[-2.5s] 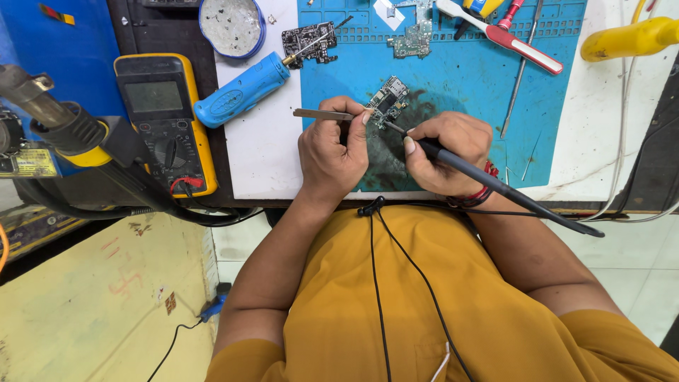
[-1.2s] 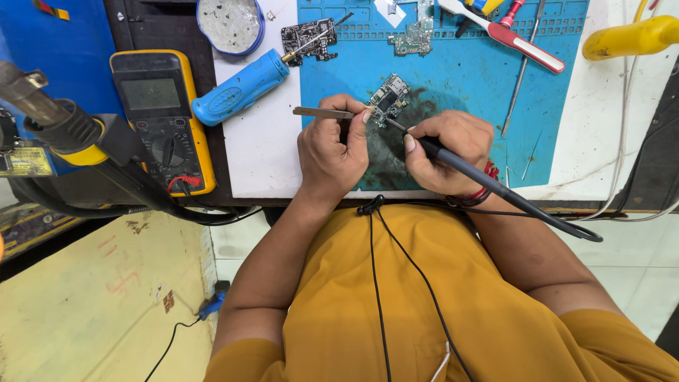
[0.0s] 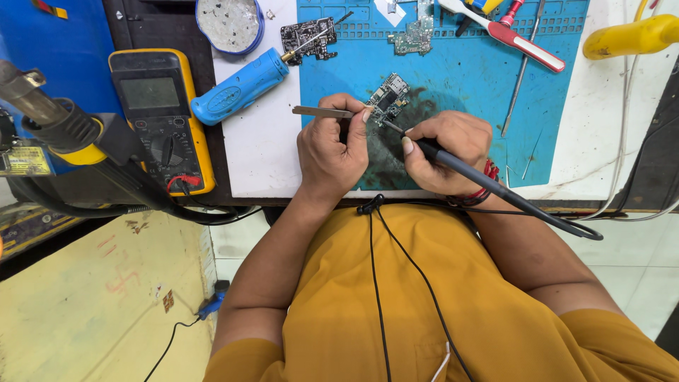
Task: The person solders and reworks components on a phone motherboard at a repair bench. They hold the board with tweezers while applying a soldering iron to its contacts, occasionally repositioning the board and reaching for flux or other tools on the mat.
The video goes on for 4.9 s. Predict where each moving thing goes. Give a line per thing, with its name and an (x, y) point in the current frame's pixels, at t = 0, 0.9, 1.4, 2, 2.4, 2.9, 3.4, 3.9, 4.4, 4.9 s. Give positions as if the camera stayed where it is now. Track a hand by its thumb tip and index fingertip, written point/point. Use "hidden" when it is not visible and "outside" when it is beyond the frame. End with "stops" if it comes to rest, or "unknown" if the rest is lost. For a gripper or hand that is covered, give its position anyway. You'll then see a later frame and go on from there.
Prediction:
dark grey soldering iron: (467, 171) (465, 171) (466, 170) (466, 171) (464, 173) (462, 171) (460, 172) (461, 170) (471, 154) (462, 163)
right hand: (408, 138)/(415, 136) (409, 138)/(416, 137) (410, 137)/(418, 136) (410, 138)/(417, 135) (409, 137)/(417, 136) (409, 136)/(416, 134) (407, 137)/(415, 134) (409, 135)/(416, 133) (439, 114)/(443, 102) unknown

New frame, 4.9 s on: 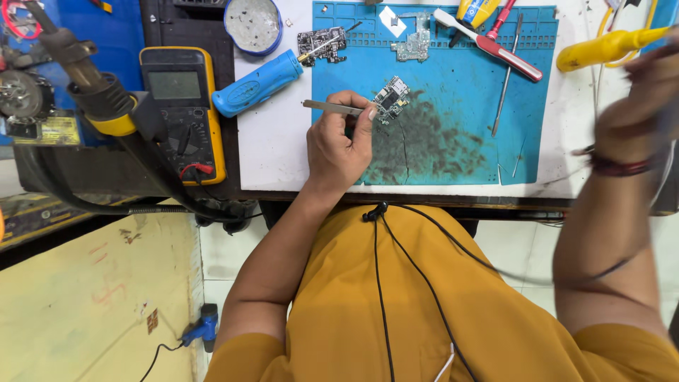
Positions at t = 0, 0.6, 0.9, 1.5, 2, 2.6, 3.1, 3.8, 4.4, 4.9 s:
dark grey soldering iron: (455, 160) (446, 170) (446, 173) (444, 173) (446, 173) (446, 171) (459, 155) (465, 163) stops
metal tweezers: (341, 108) (213, 74) (210, 54) (222, 46) (212, 48) (212, 46) (304, 106) (341, 119) stops
left hand: (372, 109)/(362, 104) (241, 53)/(234, 42) (244, 37)/(237, 30) (250, 32)/(245, 27) (244, 32)/(237, 27) (241, 28)/(238, 26) (339, 99)/(333, 94) (372, 115)/(367, 111) stops

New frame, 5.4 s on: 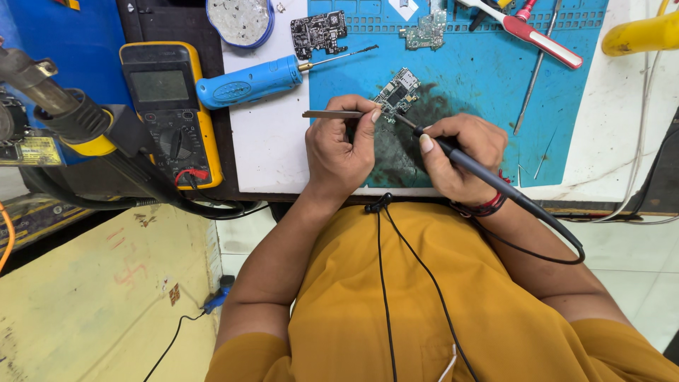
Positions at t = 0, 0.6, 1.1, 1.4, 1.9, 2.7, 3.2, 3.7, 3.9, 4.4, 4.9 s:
right hand: (426, 136)/(432, 133) (422, 139)/(431, 137) (427, 135)/(435, 130) (423, 132)/(440, 121) (426, 138)/(433, 135) stops

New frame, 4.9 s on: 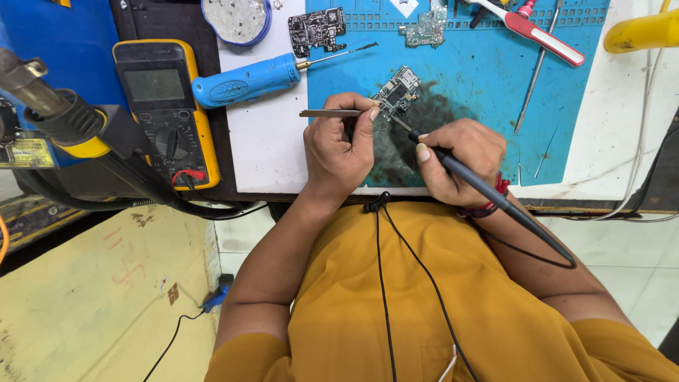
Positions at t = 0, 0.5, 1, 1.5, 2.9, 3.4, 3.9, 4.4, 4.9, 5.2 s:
dark grey soldering iron: (464, 173) (436, 146) (421, 137) (424, 136) (473, 171) stops
phone motherboard with silver SIM slot: (397, 92) (396, 94) (386, 101) stops
right hand: (426, 141)/(432, 138) (404, 128)/(420, 97) (410, 121)/(402, 90) (397, 122)/(409, 80) (430, 139)/(439, 136) stops

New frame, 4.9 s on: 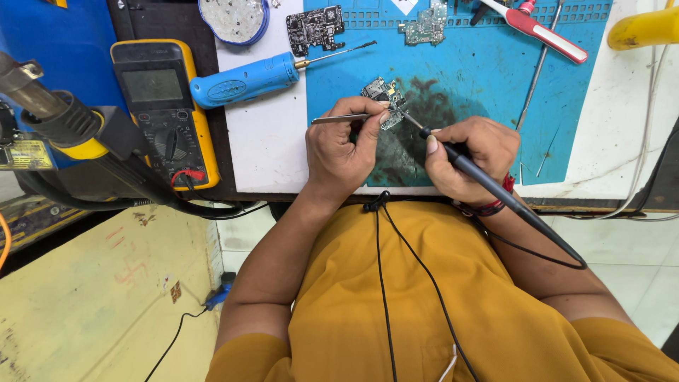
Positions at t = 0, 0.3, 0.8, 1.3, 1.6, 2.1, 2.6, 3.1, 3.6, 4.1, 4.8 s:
dark grey soldering iron: (474, 172) (474, 172) (474, 174) (473, 171) (473, 172) (474, 172) (473, 174) (473, 175) (441, 154) (423, 146) (422, 124)
metal tweezers: (349, 118) (349, 118) (349, 119) (350, 119) (349, 120) (341, 118) (347, 117) (347, 118) (343, 117) (316, 121) (309, 118)
left hand: (383, 111)/(378, 108) (383, 111)/(378, 108) (383, 112)/(378, 109) (383, 113)/(378, 108) (384, 113)/(379, 108) (378, 110)/(371, 106) (380, 112)/(375, 109) (381, 113)/(376, 108) (377, 111)/(370, 107) (359, 109)/(348, 103) (348, 109)/(335, 101)
right hand: (432, 138)/(441, 138) (433, 138)/(441, 138) (433, 138)/(441, 138) (431, 137)/(440, 136) (430, 138)/(439, 135) (432, 137)/(441, 135) (430, 139)/(439, 138) (430, 140)/(439, 138) (417, 129)/(418, 108) (400, 132)/(402, 99) (386, 121)/(415, 74)

